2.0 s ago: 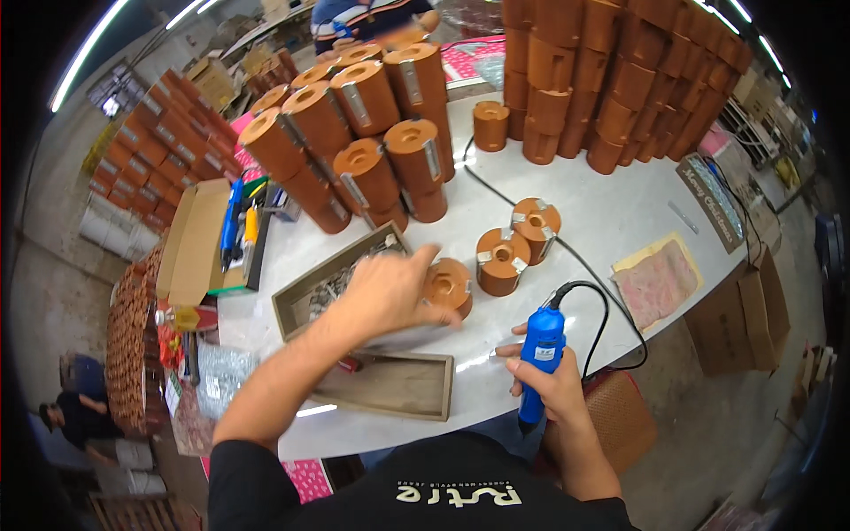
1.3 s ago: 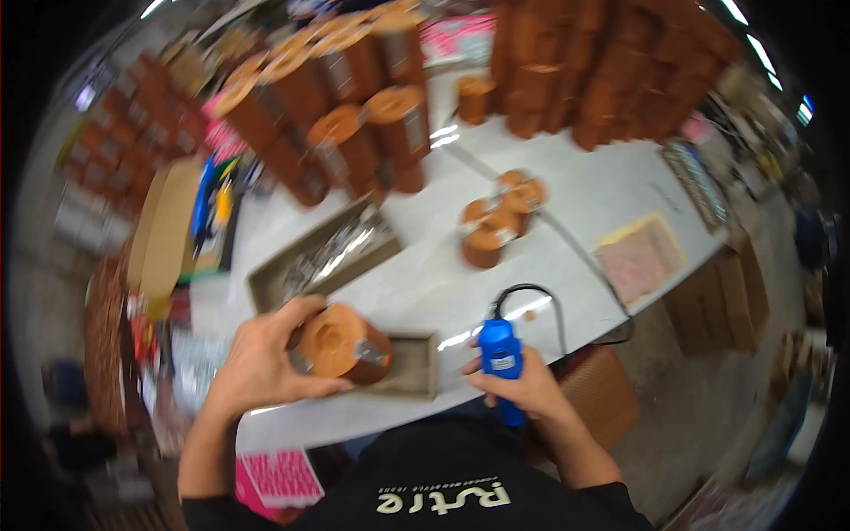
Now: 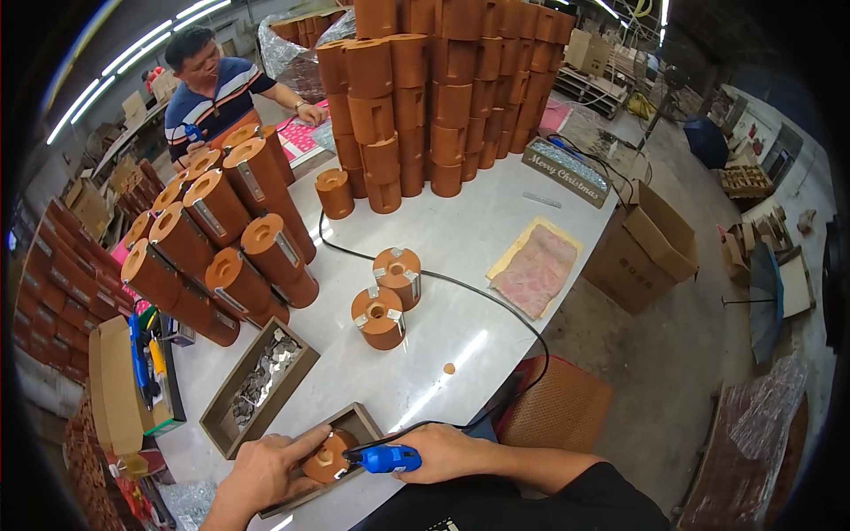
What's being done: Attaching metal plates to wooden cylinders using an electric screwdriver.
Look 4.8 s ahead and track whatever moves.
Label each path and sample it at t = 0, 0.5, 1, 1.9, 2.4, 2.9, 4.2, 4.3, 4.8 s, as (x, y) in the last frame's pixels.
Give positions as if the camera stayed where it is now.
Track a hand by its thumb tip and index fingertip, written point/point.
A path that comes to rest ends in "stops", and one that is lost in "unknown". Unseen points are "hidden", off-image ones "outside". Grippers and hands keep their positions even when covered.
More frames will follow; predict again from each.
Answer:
blue electric screwdriver: (389, 459) (408, 422) (448, 391) (405, 439) (394, 451) (385, 460) (414, 406) (388, 400) (443, 394)
small metal plate: hidden hidden hidden (307, 464) (317, 468) (329, 472) stops
left hand: (318, 487)/(316, 434) (269, 372)/(257, 371) (261, 371)/(252, 372) (309, 464)/(312, 473) (334, 466)/(325, 475) (341, 485)/(330, 471) (341, 513)/(345, 515) (339, 509)/(345, 504) (342, 499)/(349, 491)
right hand: (403, 474)/(375, 447) (394, 450)/(393, 418) (418, 410)/(418, 388) (386, 466)/(371, 433) (377, 482)/(361, 451) (375, 493)/(351, 464) (387, 442)/(374, 404) (365, 424)/(351, 389) (438, 396)/(416, 364)

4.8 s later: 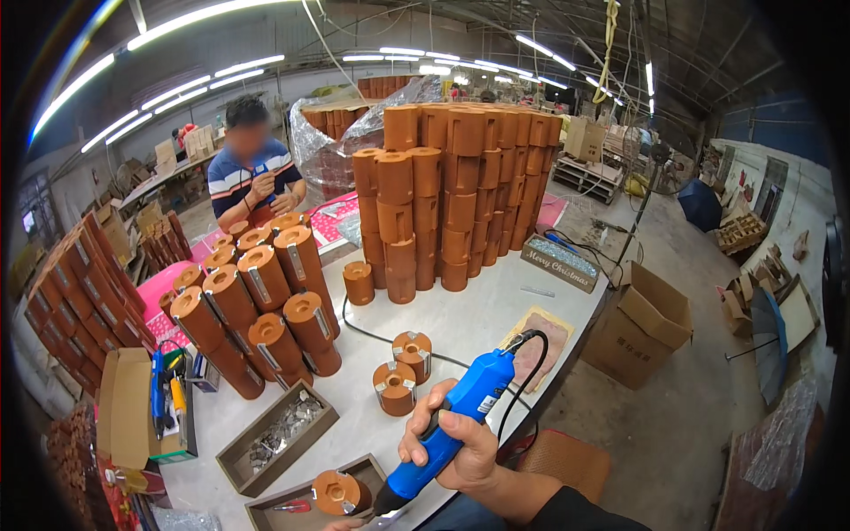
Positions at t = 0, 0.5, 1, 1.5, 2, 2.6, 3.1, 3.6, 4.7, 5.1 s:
blue electric screwdriver: (454, 419) (428, 461) (403, 465) (359, 475) (374, 463) (365, 468) (353, 472) (340, 474) (286, 481) (278, 485)
left hand: (356, 530)/(362, 525) outside (348, 519)/(363, 520) (359, 511)/(337, 494) (357, 506)/(343, 498) (362, 505)/(339, 494) stops
right hand: (451, 419)/(435, 399) (458, 407)/(429, 401) (432, 421)/(404, 408) (370, 474)/(359, 429) (387, 435)/(365, 411) (374, 459)/(359, 416) (358, 467)/(345, 421) (341, 474)/(333, 428) (278, 480)/(273, 443) (269, 488)/(269, 451)

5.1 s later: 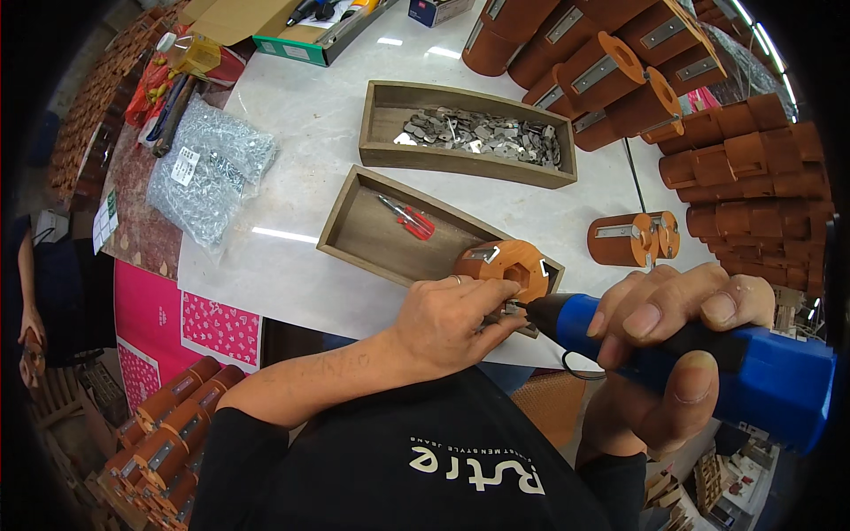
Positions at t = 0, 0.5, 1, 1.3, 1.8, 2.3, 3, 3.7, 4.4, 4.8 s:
blue electric screwdriver: (691, 356) (682, 351) (672, 354) (689, 380) (648, 302) (580, 328) (577, 344) (574, 343) (593, 344) (590, 333)
brown wooden cylinder: (505, 272) (505, 272) (505, 272) (523, 290) (533, 288) (520, 284) stops
small metal plate: (513, 309) (510, 308) (509, 309) (511, 302) (514, 290) (503, 267) (504, 259) stops
left hand: (518, 321)/(514, 293) (507, 323)/(512, 290) (504, 325)/(510, 291) (520, 343)/(536, 298) (495, 300)/(508, 243) (483, 306)/(496, 244) (484, 137)/(478, 126) (493, 302)/(480, 302) (519, 329)/(543, 307) (522, 338)/(540, 292)
right hand: (697, 360)/(715, 278) (691, 361)/(708, 285) (654, 387)/(690, 286) (597, 448)/(672, 326) (613, 295)/(631, 255) (542, 332)/(554, 308) (542, 346)/(562, 313) (538, 348)/(549, 314) (535, 359)/(565, 316) (531, 347)/(550, 307)

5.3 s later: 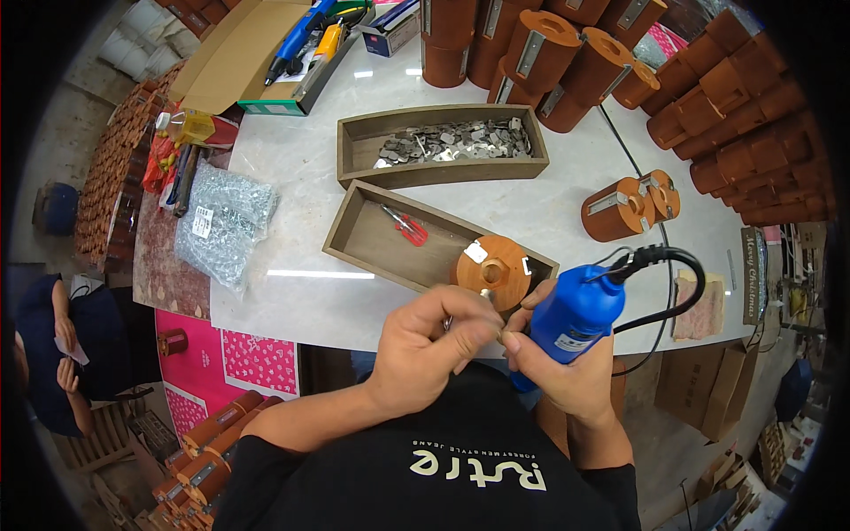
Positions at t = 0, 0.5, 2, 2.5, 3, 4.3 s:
blue electric screwdriver: (568, 320) (519, 350) (594, 356) (658, 340) (657, 334) (665, 342)
left hand: (479, 322)/(483, 313) (465, 325)/(479, 302) (462, 318)/(470, 312) (484, 322)/(491, 332) (482, 320)/(483, 339) (488, 325)/(483, 287)
right hand: (506, 344)/(523, 306) (497, 363)/(506, 315) (536, 353)/(561, 310) (748, 333)/(745, 295) (754, 324)/(748, 284) (755, 359)/(761, 305)

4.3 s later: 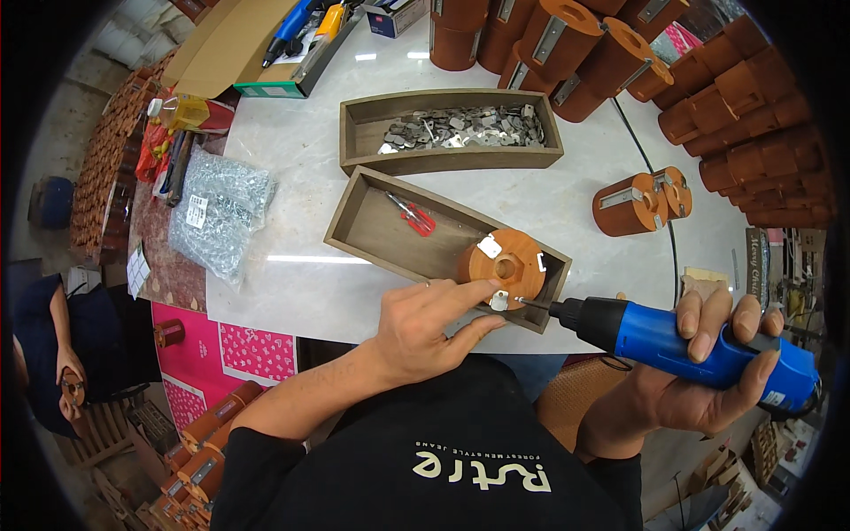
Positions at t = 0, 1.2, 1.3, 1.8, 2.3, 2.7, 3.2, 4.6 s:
blue electric screwdriver: (680, 348) (676, 338) (676, 339) (671, 350) (665, 347) (657, 349) (656, 348) (629, 349)
left hand: (497, 321)/(493, 283) (504, 309)/(504, 299) (504, 310)/(505, 300) (502, 316)/(504, 278) stops
right hand: (766, 372)/(775, 318) (768, 356)/(775, 293) (764, 367)/(774, 296) (748, 393)/(777, 311) (735, 397)/(770, 313) (706, 392)/(747, 270) (679, 379)/(728, 246) (569, 376)/(647, 236)

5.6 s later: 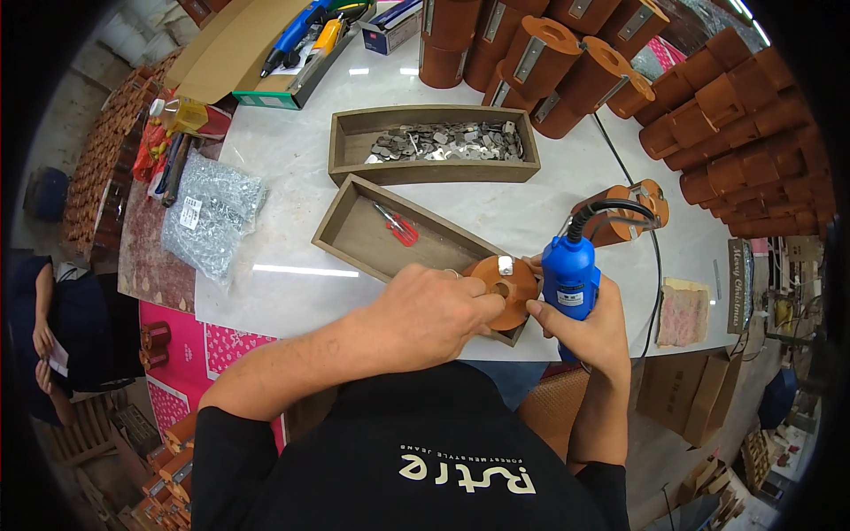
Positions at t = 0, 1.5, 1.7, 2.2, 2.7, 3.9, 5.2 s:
blue electric screwdriver: (570, 285) (571, 313) (569, 319) (586, 324) (620, 336) (643, 390) (632, 367)
brown wooden cylinder: (502, 292) (487, 274) stops
left hand: (479, 324)/(510, 301) (472, 316)/(496, 306) (453, 321)/(481, 309) (461, 318)/(486, 302) (458, 345)/(463, 301) (469, 375)/(485, 367) (478, 389)/(477, 391)
right hand: (532, 307)/(540, 271) (534, 321)/(542, 290) (530, 328)/(541, 296) (545, 330)/(561, 294) (576, 341)/(595, 302) (703, 402)/(709, 361) (712, 355)/(708, 321)

